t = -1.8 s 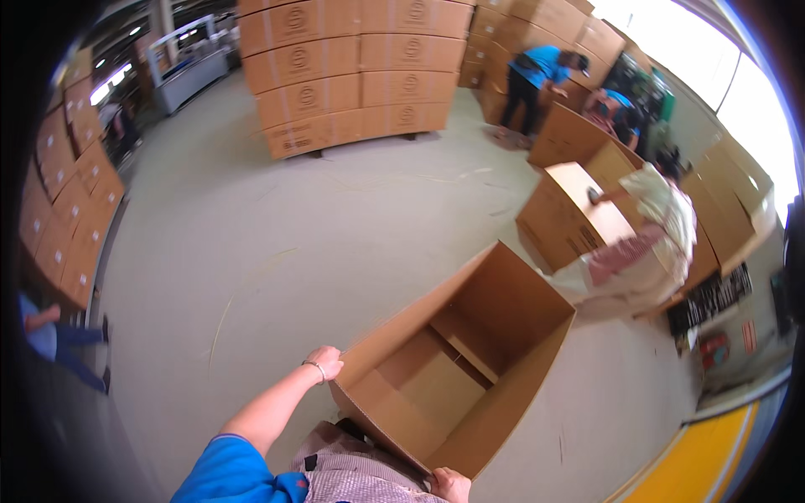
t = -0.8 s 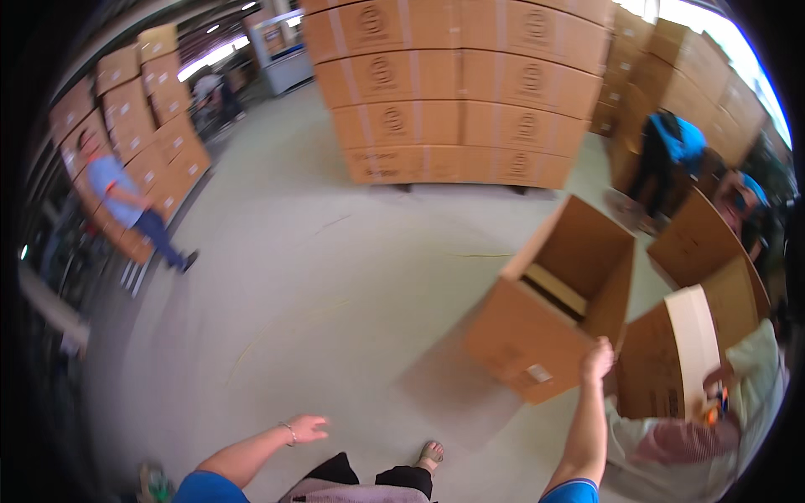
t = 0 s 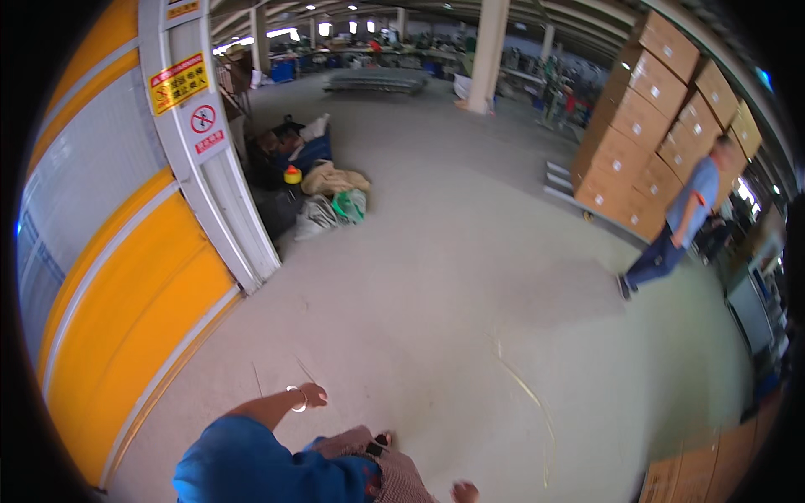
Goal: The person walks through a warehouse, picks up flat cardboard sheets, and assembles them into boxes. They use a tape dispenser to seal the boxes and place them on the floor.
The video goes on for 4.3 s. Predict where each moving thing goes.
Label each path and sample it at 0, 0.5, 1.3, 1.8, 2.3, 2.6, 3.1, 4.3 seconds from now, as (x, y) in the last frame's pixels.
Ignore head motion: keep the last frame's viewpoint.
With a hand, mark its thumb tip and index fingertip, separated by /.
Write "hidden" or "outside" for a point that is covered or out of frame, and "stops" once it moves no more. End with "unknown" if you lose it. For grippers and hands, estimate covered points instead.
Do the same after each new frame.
left hand: (326, 406)/(323, 401) (376, 358)/(375, 354) (368, 240)/(363, 241) (370, 194)/(367, 195) (343, 197)/(343, 199) (340, 167)/(341, 167) (351, 138)/(352, 140) (334, 117)/(334, 119)
right hand: (453, 479)/(454, 479) (506, 422)/(503, 424) (483, 270)/(482, 271) (455, 228)/(458, 230) (390, 150)/(391, 152) (420, 162)/(424, 163) (417, 148)/(420, 149) (377, 103)/(377, 105)

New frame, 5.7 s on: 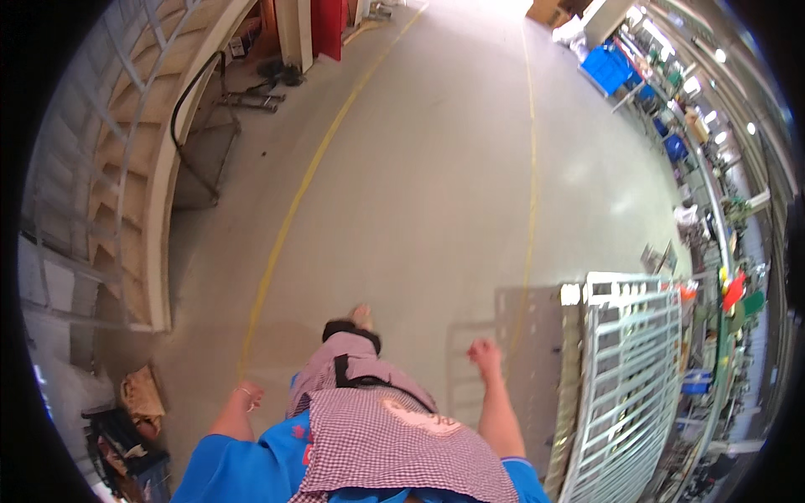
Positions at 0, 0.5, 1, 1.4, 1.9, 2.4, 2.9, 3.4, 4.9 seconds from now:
left hand: (256, 393)/(257, 395) (359, 172)/(359, 171) (323, 179)/(317, 182) (403, 53)/(403, 55) (407, 55)/(404, 59) (433, 21)/(432, 23) (455, 20)/(453, 22) (461, 10)/(459, 12) outside
right hand: (464, 350)/(463, 353) (468, 327)/(470, 332) (486, 116)/(485, 120) (493, 155)/(492, 160) (501, 67)/(501, 70) (503, 74)/(503, 78) (518, 43)/(518, 44) (517, 39)/(517, 40) (512, 16)/(512, 16)

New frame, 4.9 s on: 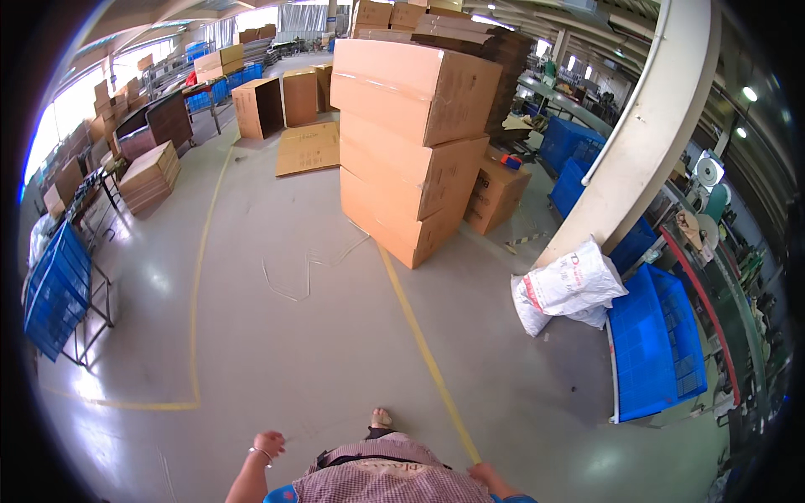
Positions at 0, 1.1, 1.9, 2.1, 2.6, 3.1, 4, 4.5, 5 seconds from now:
large assembled cardboard box: (415, 91) (415, 91) (434, 83) (439, 93) (417, 95) (487, 121) (517, 118) stops
left hand: (282, 441)/(282, 438) (265, 224)/(267, 226) (367, 87)/(372, 94) (375, 93)/(380, 101) (349, 101)/(354, 112) (360, 124)/(365, 127) (335, 104)/(335, 107) (356, 94)/(357, 97) (344, 97)/(343, 101)
right hand: (465, 468)/(469, 473) (393, 291)/(397, 295) (459, 151)/(467, 160) (455, 152)/(460, 160) (484, 163)/(493, 177) (479, 143)/(487, 156) (390, 112)/(391, 113) (398, 62)/(398, 62) (391, 45)/(391, 42)

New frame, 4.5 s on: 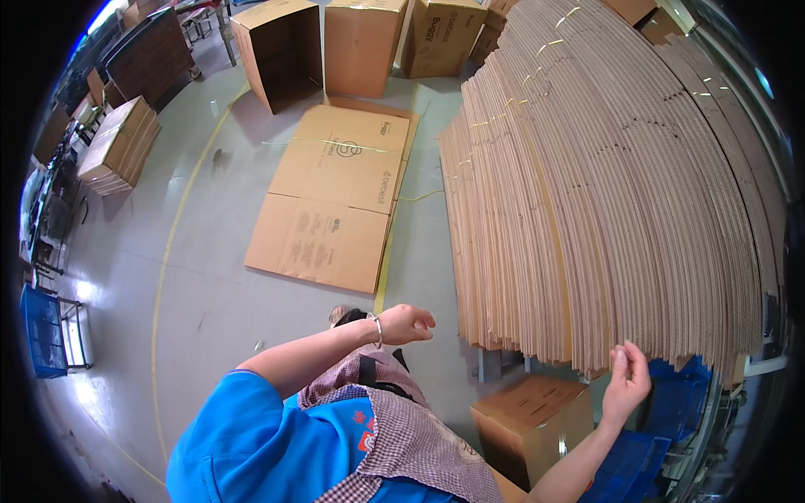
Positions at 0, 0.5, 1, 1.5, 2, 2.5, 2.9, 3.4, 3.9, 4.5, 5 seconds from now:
flat carton bundle with yellow strap: (698, 189) (698, 189) (698, 189) (704, 194) (691, 157) (674, 162) (638, 196) (647, 227) (637, 235) (593, 223) (533, 237)
left hand: (426, 335)/(428, 326) (396, 286)/(395, 282) (599, 173)/(620, 136) (698, 191)/(740, 157) (703, 151)/(738, 152) (681, 183)/(719, 187) (503, 376)/(510, 403) (417, 296)/(439, 251) (480, 155)/(501, 172) (535, 170)/(506, 149) (486, 266)/(483, 245)
right hand: (621, 353)/(625, 345) (675, 284)/(689, 271) (755, 348)/(772, 347) (773, 361)/(780, 317) (748, 303)/(783, 317) unknown

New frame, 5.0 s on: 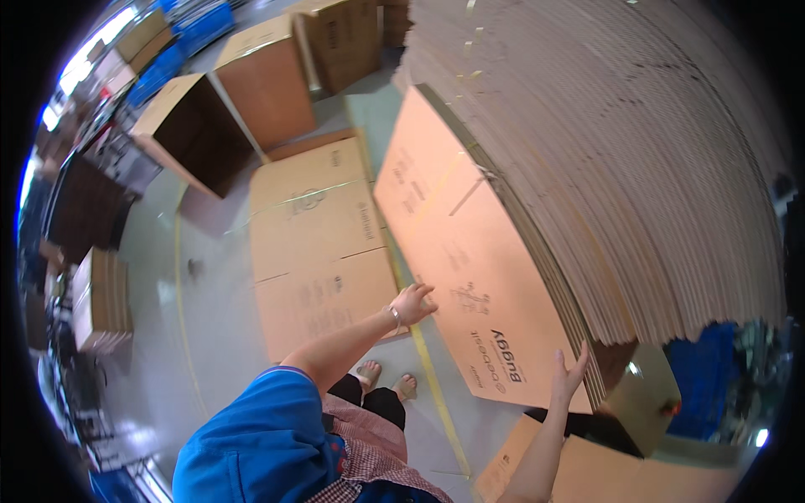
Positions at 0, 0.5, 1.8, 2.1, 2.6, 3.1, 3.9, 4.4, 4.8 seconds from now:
flat carton bundle with yellow strap: (472, 251) (477, 248) hidden (510, 249) (500, 238) (493, 238) (500, 258) stops
flat carton bundle with loose green strap: (321, 245) (321, 245) (326, 278) (328, 275) (321, 257) (394, 188) (412, 189) (406, 184) (410, 199)
left hand: (433, 308)/(428, 287) (300, 391)/(292, 391) (273, 349)/(275, 353) (281, 356)/(285, 356) (280, 334)/(283, 332) (452, 281)/(436, 288) (430, 216)/(445, 206) (437, 215)/(442, 209) (442, 246)/(442, 233)
right hand: (559, 355)/(586, 343) (566, 313)/(590, 302) unknown

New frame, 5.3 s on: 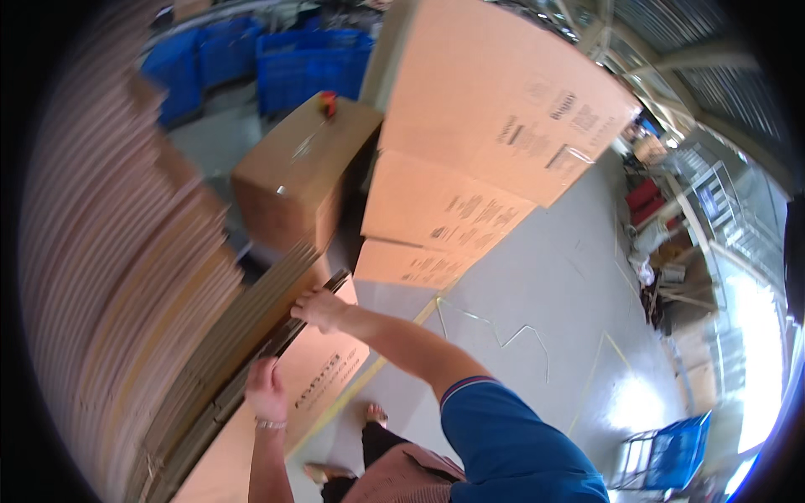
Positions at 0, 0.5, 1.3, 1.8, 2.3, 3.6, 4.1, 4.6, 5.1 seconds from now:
flat carton bundle with loose green strap: (258, 415) (306, 360) (335, 396) (402, 387) (457, 426) (652, 291) (653, 245) (649, 210) (645, 193)
left hand: (272, 368)/(269, 361) (240, 332)/(212, 326) (299, 371)/(297, 373) (406, 346)/(411, 354) (393, 393)/(392, 410) (659, 264)/(656, 278) (658, 223)/(656, 235) (653, 196)/(651, 204) (647, 181)/(645, 188)
right hand: (320, 327)/(303, 318) (310, 300)/(302, 293) (410, 352)/(418, 340) (446, 348)/(418, 348) (499, 388)/(472, 396) (655, 280)/(646, 277) (653, 237)/(647, 235) (647, 207)/(642, 205) (644, 190)/(640, 189)

